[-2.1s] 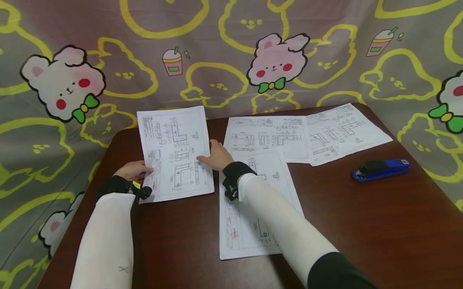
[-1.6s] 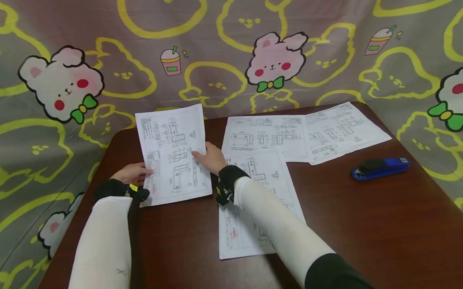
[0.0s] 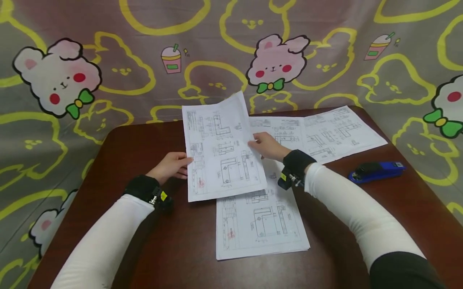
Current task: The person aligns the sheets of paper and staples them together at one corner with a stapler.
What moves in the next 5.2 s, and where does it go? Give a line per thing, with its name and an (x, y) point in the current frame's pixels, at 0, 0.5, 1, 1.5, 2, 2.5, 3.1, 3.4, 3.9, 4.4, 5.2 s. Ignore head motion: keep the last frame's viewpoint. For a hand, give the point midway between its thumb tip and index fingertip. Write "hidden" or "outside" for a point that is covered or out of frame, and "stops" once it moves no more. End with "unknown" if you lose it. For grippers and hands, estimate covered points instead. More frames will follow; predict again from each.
white technical drawing sheet: (221, 149) (240, 161) (251, 171) (255, 185) (257, 196) stops
left hand: (186, 159) (201, 167) (210, 177) (213, 194) (214, 202) (213, 203) (213, 205) (213, 205) (211, 206) (210, 204) (209, 162)
right hand: (237, 144) (255, 155) (266, 166) (271, 183) (273, 192) (274, 193) (275, 194) (275, 195) (277, 195) (277, 192) (283, 161)

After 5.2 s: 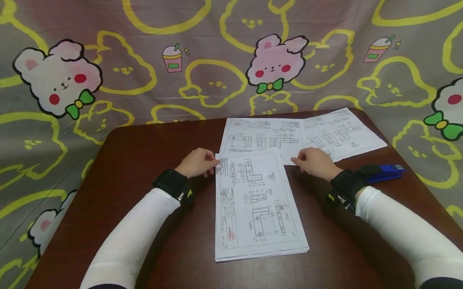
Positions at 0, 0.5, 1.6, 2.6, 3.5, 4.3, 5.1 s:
white technical drawing sheet: (263, 140) (263, 140) (265, 139) (266, 130) (267, 112) (272, 128) (262, 172)
left hand: (209, 164) (209, 150) (214, 136) (215, 134) (217, 117) (220, 138) (215, 161)
right hand: (283, 163) (288, 145) (295, 133) (291, 134) (299, 113) (299, 115) (276, 137)

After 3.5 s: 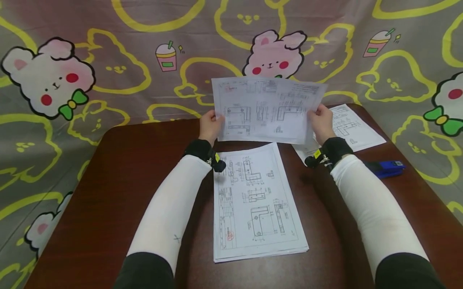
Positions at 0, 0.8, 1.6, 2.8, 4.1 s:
white technical drawing sheet: (265, 112) (269, 129) (260, 174) (246, 152) (251, 175)
left hand: (215, 116) (218, 137) (213, 160) (208, 156) (207, 179)
right hand: (297, 110) (297, 113) (275, 135) (268, 133) (268, 156)

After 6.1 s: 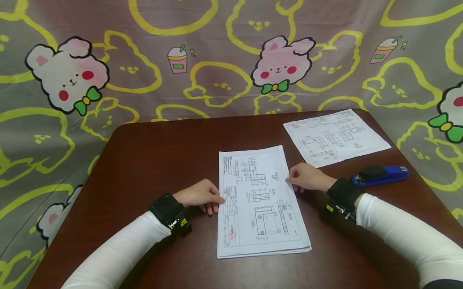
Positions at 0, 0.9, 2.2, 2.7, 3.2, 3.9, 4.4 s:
white technical drawing sheet: (337, 136) (337, 136) (337, 136) (337, 136) (336, 136) (330, 139) (329, 141)
left hand: (214, 202) (213, 203) (216, 175) (223, 165) (234, 157) (239, 154) (240, 155)
right hand: (277, 182) (277, 182) (302, 153) (325, 150) (331, 146) (325, 147) (326, 136)

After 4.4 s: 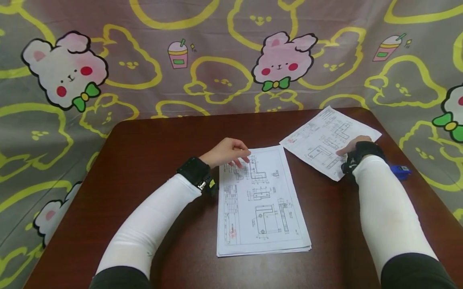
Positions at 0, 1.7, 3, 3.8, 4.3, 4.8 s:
white technical drawing sheet: (331, 140) (338, 135) (306, 134) (288, 139) (274, 142) (262, 150)
left hand: (240, 153) (270, 129) (266, 130) (249, 136) (234, 141) (223, 151)
right hand: (327, 135) (349, 137) (314, 132) (298, 135) (285, 139) (274, 146)

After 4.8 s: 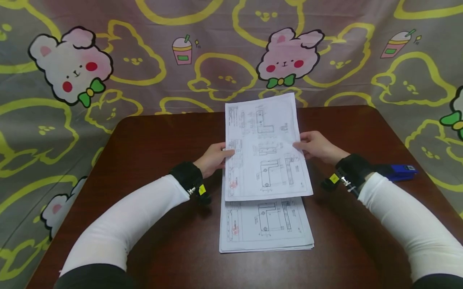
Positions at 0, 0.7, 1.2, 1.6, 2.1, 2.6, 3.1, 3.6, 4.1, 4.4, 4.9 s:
white technical drawing sheet: (265, 149) (259, 169) (262, 181) (263, 190) stops
left hand: (226, 148) (221, 169) (221, 184) (222, 190) (220, 196) (218, 197) stops
right hand: (278, 144) (272, 162) (275, 174) (278, 182) (281, 187) (280, 188) (282, 184) (282, 172) (278, 172) (272, 175) (270, 179)

